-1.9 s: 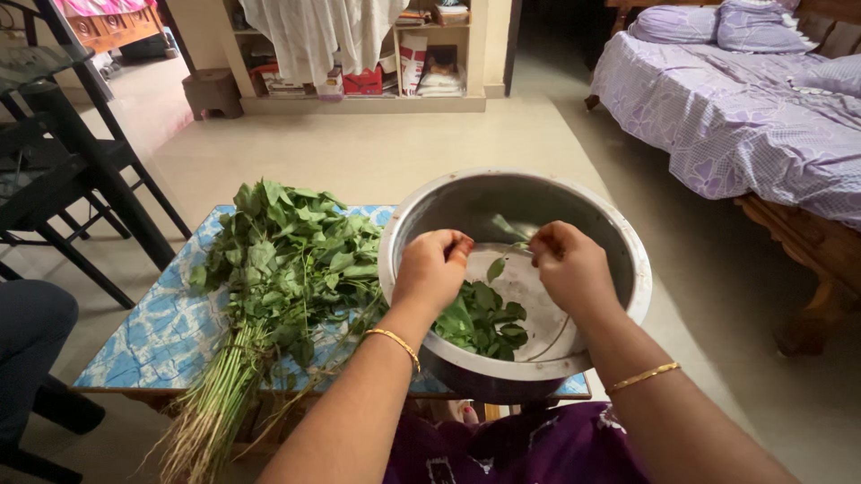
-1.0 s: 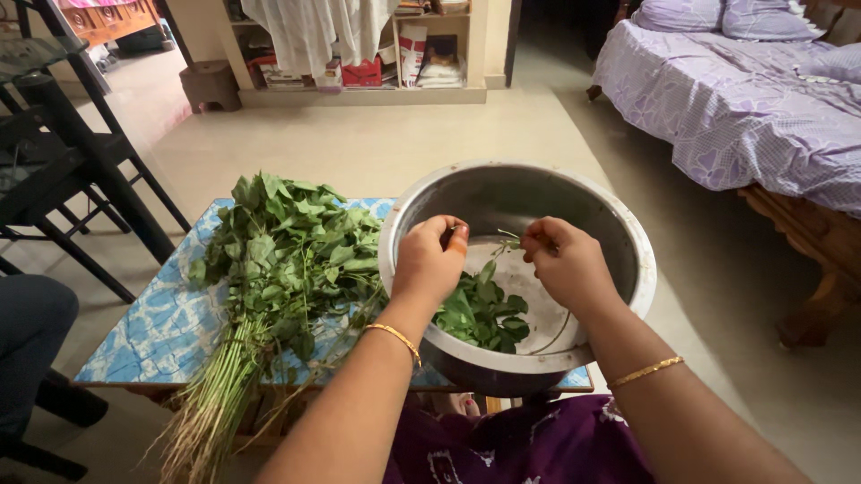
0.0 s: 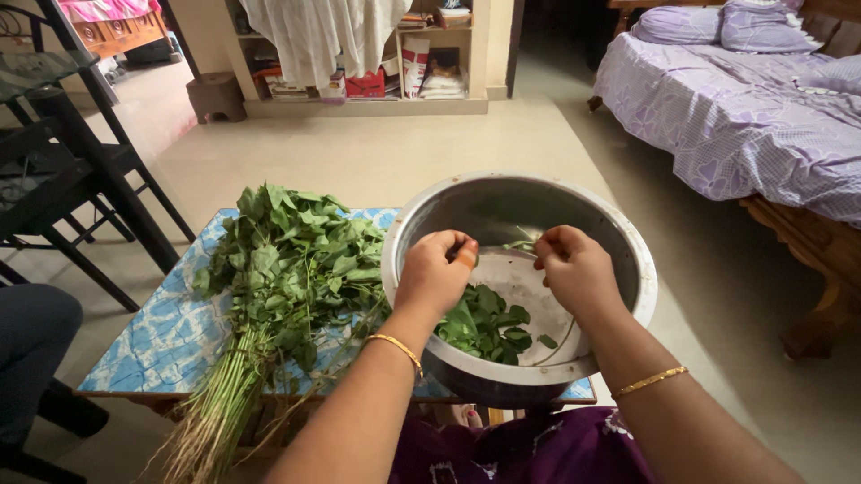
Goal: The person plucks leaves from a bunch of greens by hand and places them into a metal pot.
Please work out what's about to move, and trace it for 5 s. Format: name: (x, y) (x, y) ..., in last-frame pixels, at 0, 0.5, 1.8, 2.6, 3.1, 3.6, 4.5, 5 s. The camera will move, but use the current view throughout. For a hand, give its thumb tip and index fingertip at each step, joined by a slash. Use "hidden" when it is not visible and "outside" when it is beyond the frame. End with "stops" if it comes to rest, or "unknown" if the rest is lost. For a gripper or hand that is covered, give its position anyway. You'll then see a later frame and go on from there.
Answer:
thin green stem with leaves: (543, 253) (515, 264) (538, 240) (358, 305) hidden hidden hidden hidden
thin green stem with leaves: hidden hidden hidden hidden hidden (292, 269) (510, 231) (626, 221)
left hand: (473, 245)/(467, 245) (502, 268)/(497, 265) (500, 263)/(493, 265) (352, 291)/(346, 293) (309, 342)/(313, 333) (299, 288)/(302, 271) (466, 267)/(481, 254) (491, 288)/(497, 251)
right hand: (539, 245)/(538, 244) (512, 257)/(509, 256) (562, 221)/(558, 228) (530, 261)/(533, 256) (531, 271)/(532, 271) (528, 277)/(531, 275) (532, 241)/(513, 246) (618, 216)/(612, 217)

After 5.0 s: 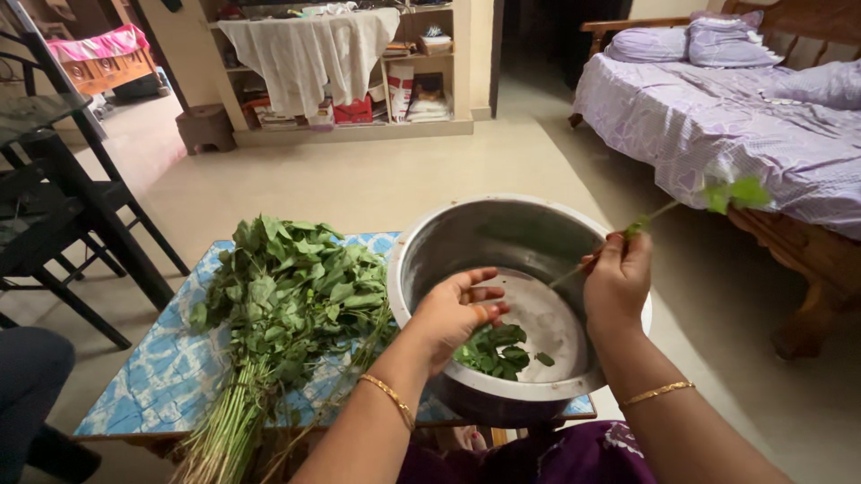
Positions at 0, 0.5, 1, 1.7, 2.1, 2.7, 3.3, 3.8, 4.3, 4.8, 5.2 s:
thin green stem with leaves: (622, 239) (516, 249) (510, 266) (517, 260) (526, 257) (521, 261) (510, 273) (510, 272) (516, 270) (504, 277) (510, 271)
left hand: (494, 312)/(498, 275) (477, 296)/(478, 257) (499, 308)/(500, 278) (489, 289)/(488, 284) (520, 291)/(519, 283) (356, 270)/(355, 280) (520, 287)/(503, 270) (488, 280)/(493, 277) (486, 281)/(483, 282) (468, 262)/(470, 266) (461, 261)/(463, 255)
right hand: (613, 235)/(608, 236) (528, 269)/(526, 260) (521, 280)/(517, 277) (522, 282)/(520, 271) (523, 278)/(524, 270) (542, 266)/(527, 274) (525, 280)/(518, 283) (526, 277)/(518, 291) (527, 275)/(521, 286) (520, 291)/(513, 285) (522, 277)/(518, 279)

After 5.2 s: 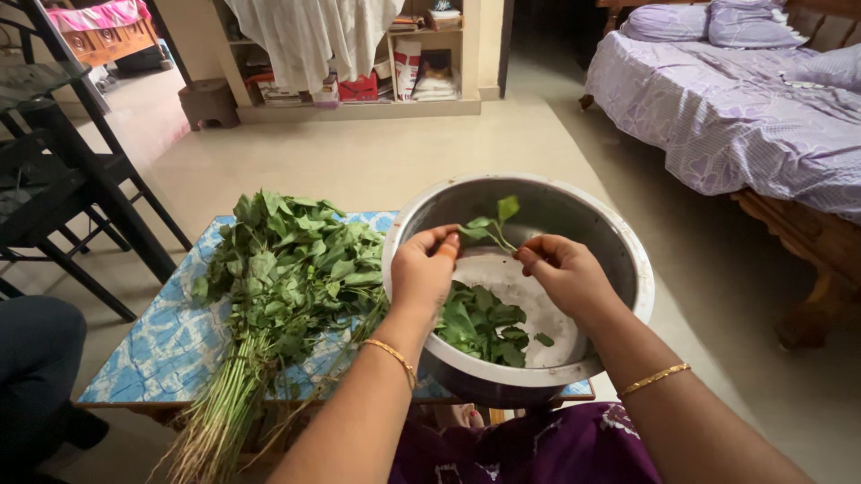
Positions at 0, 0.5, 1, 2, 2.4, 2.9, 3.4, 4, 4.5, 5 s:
thin green stem with leaves: (509, 247) (509, 252) (517, 250) (515, 248) (505, 268) (510, 263) (534, 244) (338, 199) hidden hidden
left hand: (459, 236)/(461, 231) (468, 238)/(471, 238) (444, 234)/(448, 229) (440, 236)/(450, 232) (467, 232)/(473, 256) (443, 232)/(445, 235) (466, 238)/(466, 227) (341, 216)/(353, 220) (333, 319)/(326, 308) (380, 365)/(384, 352)
right hand: (521, 254)/(517, 256) (514, 263)/(513, 261) (520, 259)/(520, 255) (523, 254)/(518, 250) (517, 270)/(507, 270) (517, 268)/(513, 268) (531, 238)/(531, 240) (536, 236)/(530, 233) (521, 250)/(518, 248) (530, 258)/(527, 254)

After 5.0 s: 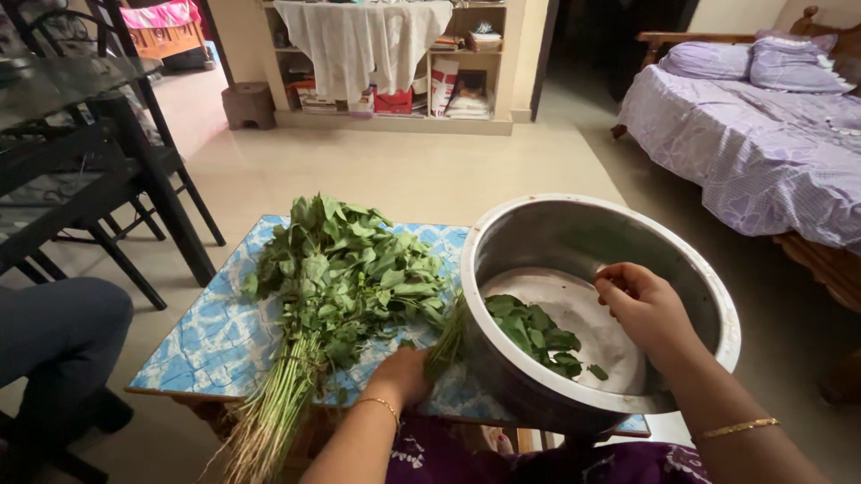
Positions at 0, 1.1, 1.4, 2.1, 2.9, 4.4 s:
thin green stem with leaves: hidden (380, 289) (385, 237) (503, 225) (625, 261) (578, 280)
left hand: (431, 378)/(433, 364) (371, 296)/(371, 294) (371, 265)/(371, 255) (471, 248)/(475, 237) (533, 271)/(544, 270) (518, 254)/(521, 253)
right hand: (601, 285)/(596, 281) (576, 303)/(576, 302) (575, 303)/(575, 302) (560, 296)/(552, 294) (627, 261)/(620, 264) (595, 290)/(581, 296)

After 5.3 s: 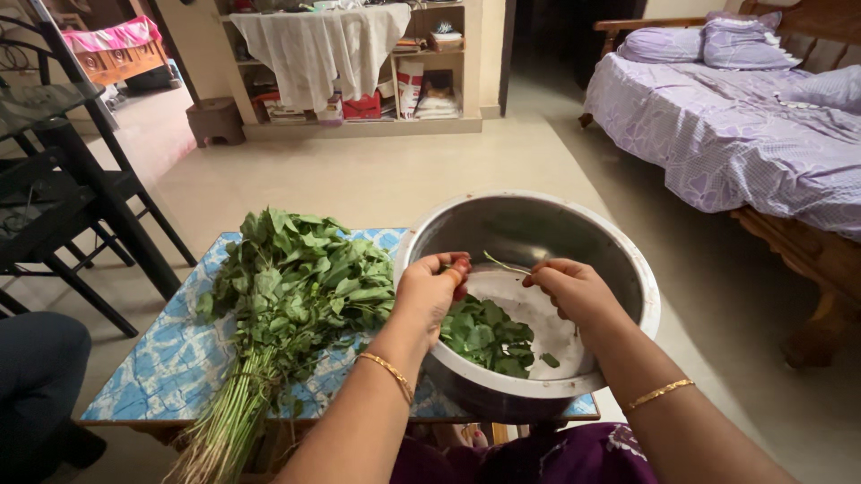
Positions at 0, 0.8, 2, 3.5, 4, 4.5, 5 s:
large bunch of leafy greens: (280, 316) (280, 316) (280, 316) (294, 304) (297, 293) (303, 302) (297, 309)
thin green stem with leaves: (522, 272) (494, 237) hidden hidden hidden hidden hidden
left hand: (464, 261)/(468, 257) (484, 272)/(489, 264) (291, 359)/(293, 345) (296, 349)/(287, 340) (310, 317)/(292, 308) (308, 330)/(320, 323) (305, 365)/(288, 360)
right hand: (538, 276)/(527, 283) (526, 267)/(519, 258) (536, 388)/(504, 374) (490, 336)/(496, 331) (396, 321)/(390, 310) (311, 337)/(325, 344) (305, 336)/(317, 340)

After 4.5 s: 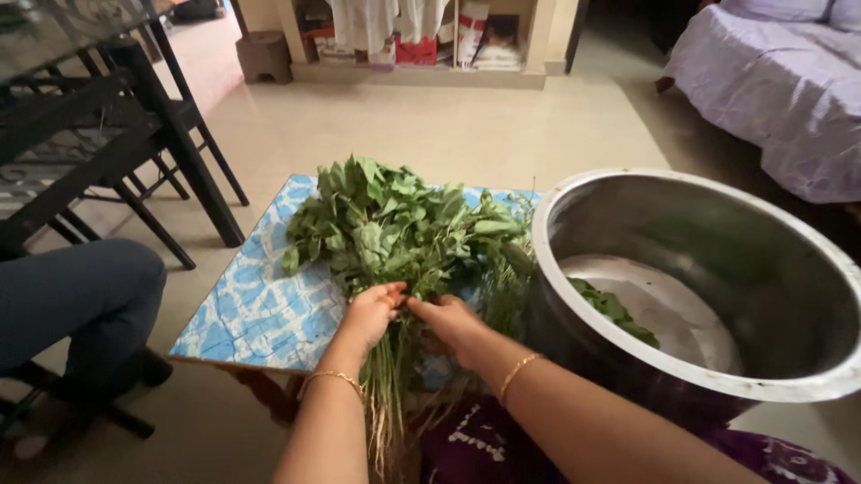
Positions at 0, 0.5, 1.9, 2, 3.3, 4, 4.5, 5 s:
large bunch of leafy greens: (393, 262) (383, 268) (365, 259) (365, 249) (345, 247) stops
small handful of leafy stalks: hidden (421, 286) (450, 236) (451, 240) (413, 253) (425, 262) (432, 261) (431, 259)
left hand: (395, 292)/(404, 285) (389, 328)/(367, 320) (357, 294)/(336, 281) (364, 256)/(360, 259) (415, 257)/(396, 234) (435, 257)/(422, 235) (437, 267)/(431, 230) (433, 259)/(424, 232)
right hand: (410, 302)/(417, 310) (398, 300)/(405, 304) (448, 203)/(437, 209) (443, 225)/(436, 231) (476, 293)/(479, 293) (445, 256)/(446, 251) (457, 263)/(453, 255) (454, 287)/(451, 284)

